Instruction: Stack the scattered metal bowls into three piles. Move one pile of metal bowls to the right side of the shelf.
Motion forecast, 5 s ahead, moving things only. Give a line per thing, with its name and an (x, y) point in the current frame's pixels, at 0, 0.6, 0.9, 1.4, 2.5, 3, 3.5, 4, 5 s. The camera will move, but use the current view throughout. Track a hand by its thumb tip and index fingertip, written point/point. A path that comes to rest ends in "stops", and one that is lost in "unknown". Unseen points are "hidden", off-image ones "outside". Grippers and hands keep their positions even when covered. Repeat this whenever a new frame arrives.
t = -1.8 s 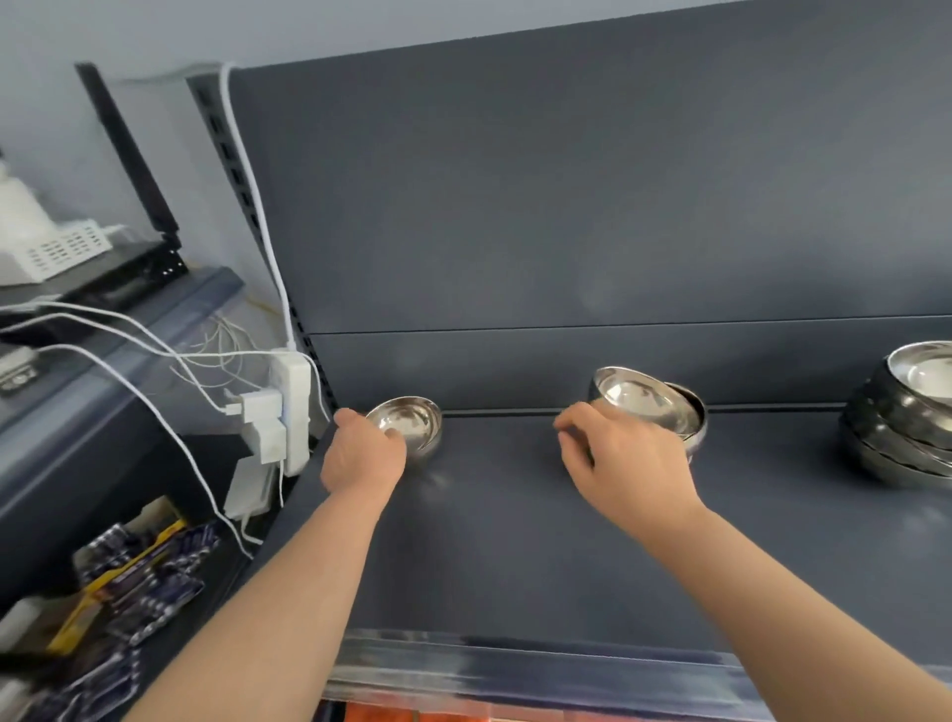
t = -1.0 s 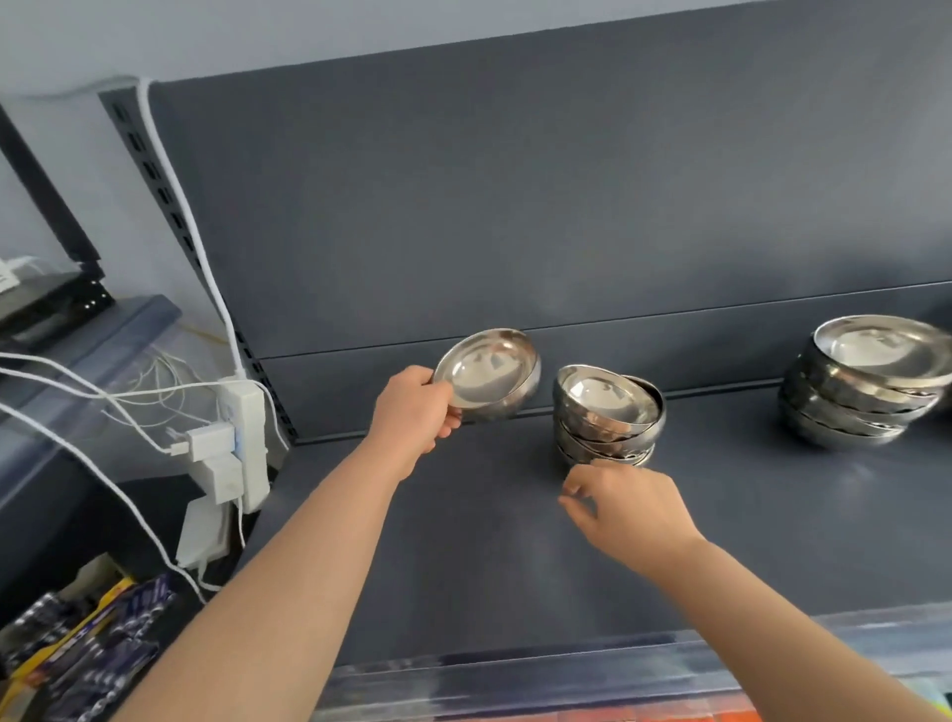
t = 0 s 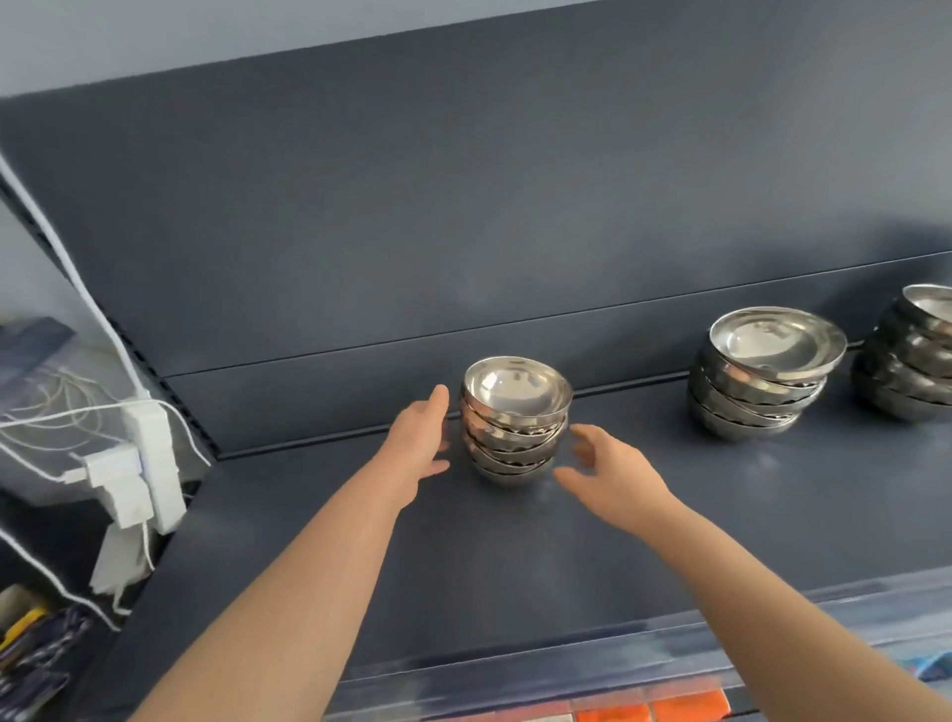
small steel bowl: (516, 392) (527, 395) (597, 412) outside outside outside outside outside outside
stack of steel bowls: (515, 427) (530, 429) (597, 450) outside outside outside outside outside outside
left hand: (442, 390)/(446, 406) (467, 412)/(492, 421) (524, 433)/(559, 442) (878, 557)/(913, 588) outside outside outside outside outside
right hand: (556, 470)/(571, 422) (558, 476)/(562, 417) (625, 512)/(631, 441) outside outside outside outside outside outside

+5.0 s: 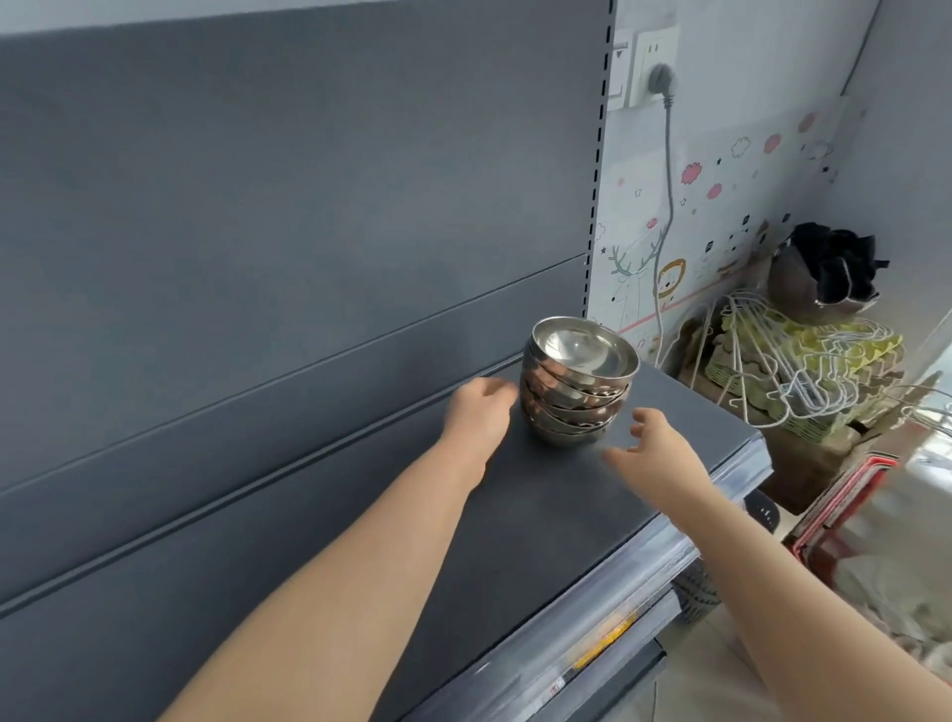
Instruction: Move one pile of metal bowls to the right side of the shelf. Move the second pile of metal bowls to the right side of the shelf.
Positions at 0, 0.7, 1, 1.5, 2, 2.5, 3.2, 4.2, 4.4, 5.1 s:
stack of steel bowls with tilted top bowl: outside outside outside outside outside outside outside (374, 489) (388, 471) (399, 465)
left hand: (510, 383)/(514, 377) outside unknown
right hand: (602, 447)/(632, 410) outside/(104, 717) outside outside outside outside outside (386, 576)/(391, 499) (403, 553)/(409, 476) (144, 702)/(164, 643)

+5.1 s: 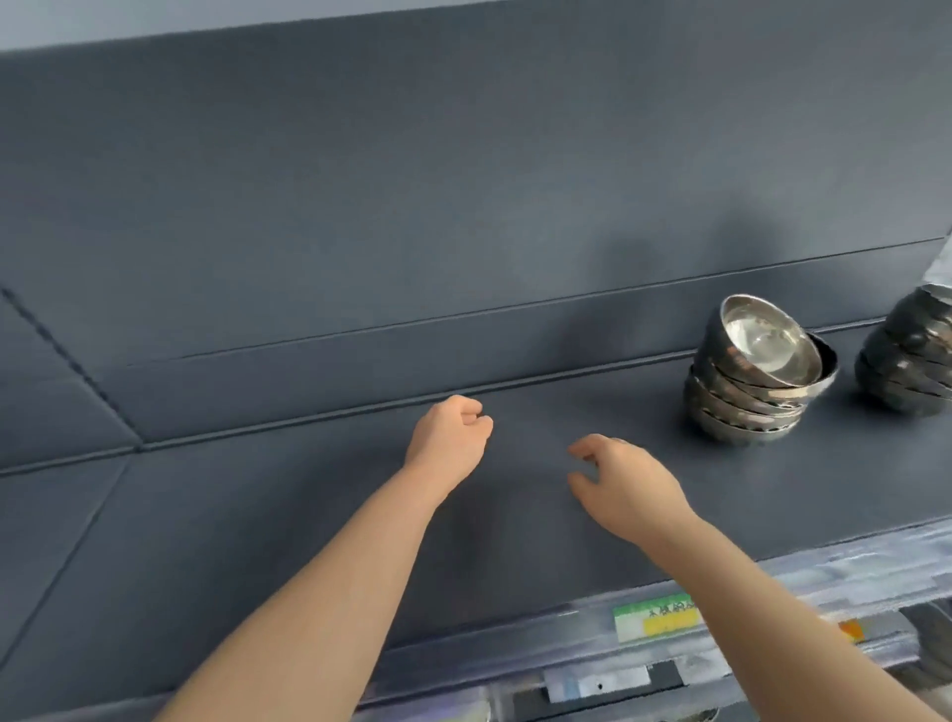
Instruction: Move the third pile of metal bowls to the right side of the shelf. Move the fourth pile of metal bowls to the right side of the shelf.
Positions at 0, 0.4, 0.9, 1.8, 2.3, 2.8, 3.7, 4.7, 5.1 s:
stack of steel bowls: outside outside outside outside outside (59, 523) (536, 441) (594, 418) (594, 418)
left hand: (485, 416)/(480, 403) (4, 622)/(18, 595) outside outside outside (24, 479)/(71, 499) (494, 405)/(515, 427) (472, 429)/(485, 429) (19, 592)/(4, 595)
right hand: (577, 467)/(573, 441) (198, 581)/(198, 540) outside outside outside (62, 606)/(102, 544) (533, 515)/(559, 471) (576, 521)/(585, 511) (197, 573)/(213, 529)

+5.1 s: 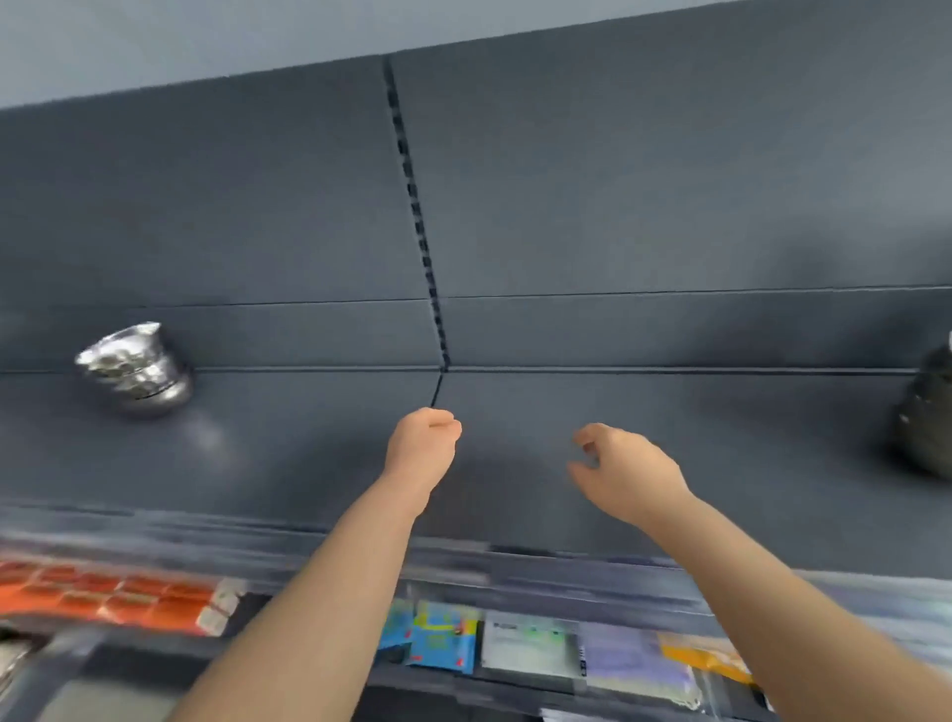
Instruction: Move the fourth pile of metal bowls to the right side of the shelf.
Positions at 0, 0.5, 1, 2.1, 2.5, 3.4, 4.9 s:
stack of steel bowls: (135, 368) (135, 368) (135, 368) (198, 349) (336, 380) (641, 414) (768, 381)
left hand: (448, 440)/(448, 438) (103, 472)/(118, 466) (57, 410)/(69, 415) (162, 328)/(184, 345) (301, 342)/(331, 366) (593, 367)/(613, 394) (690, 343)/(689, 352)
right hand: (578, 460)/(573, 431) (248, 476)/(255, 453) (183, 405)/(191, 390) (191, 356)/(202, 347) (320, 388)/(347, 381) (659, 431)/(668, 414) (838, 409)/(820, 394)

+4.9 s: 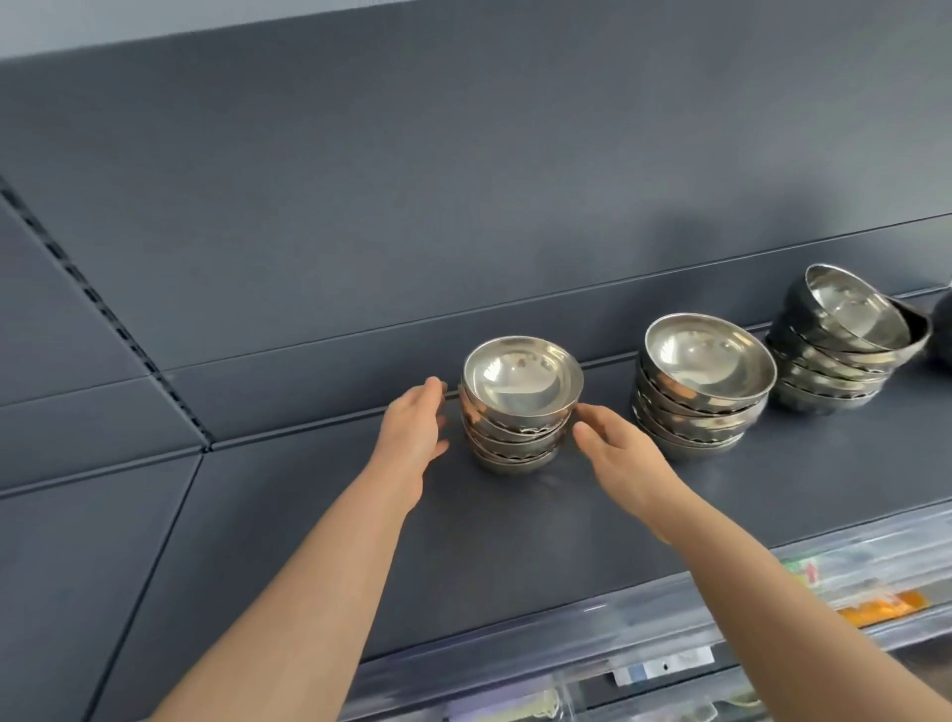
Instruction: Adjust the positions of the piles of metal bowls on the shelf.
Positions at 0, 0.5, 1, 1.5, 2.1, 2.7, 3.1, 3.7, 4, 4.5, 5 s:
stack of steel bowls: (519, 403) (517, 403) (514, 401) (513, 400) (509, 384) (508, 396) (506, 387) (500, 395) stops
left hand: (435, 382)/(446, 385) (437, 374)/(445, 380) (449, 336)/(455, 386) (457, 384)/(465, 396) (455, 376)/(463, 382) (455, 378)/(462, 383) (459, 354)/(464, 366) (461, 368)/(464, 377) (457, 375)/(464, 386) (454, 367)/(463, 373) (450, 368)/(463, 360)
right hand: (576, 424)/(569, 404) (567, 375)/(557, 393) (574, 384)/(551, 382) (573, 361)/(554, 387) (559, 401)/(547, 422) (530, 380)/(540, 411) (544, 385)/(538, 397) (537, 379)/(537, 414) (535, 376)/(542, 419) (560, 354)/(548, 370) (559, 357)/(547, 388)

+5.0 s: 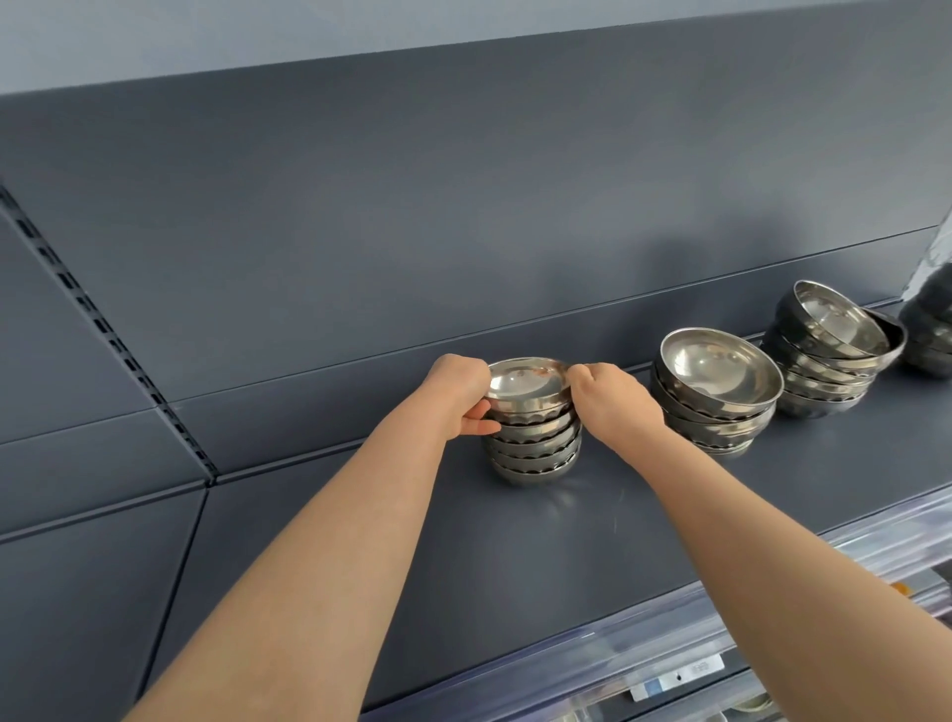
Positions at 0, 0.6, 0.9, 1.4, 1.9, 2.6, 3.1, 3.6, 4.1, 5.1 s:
stack of steel bowls: (716, 392) (716, 392) (716, 392) (716, 392) (716, 392) (716, 392) (716, 392) (716, 392) (713, 399) (683, 374)
stack of steel bowls: (531, 418) (528, 416) (527, 416) (529, 416) (529, 416) (523, 415) (464, 420) (427, 410) stops
left hand: (475, 388)/(485, 379) (476, 369)/(475, 385) (491, 382)/(495, 390) (495, 387)/(495, 388) (497, 380)/(493, 385) (480, 374)/(503, 400) (411, 384)/(439, 411) (488, 371)/(504, 359) (689, 345)/(668, 383) (643, 358)/(642, 363)
right hand: (583, 372)/(573, 403) (609, 380)/(588, 400) (584, 379)/(564, 419) (587, 392)/(561, 420) (584, 394)/(566, 411) (576, 388)/(580, 403) (511, 395)/(500, 416) (568, 457)/(566, 439) (802, 416)/(786, 427) (747, 398)/(737, 420)

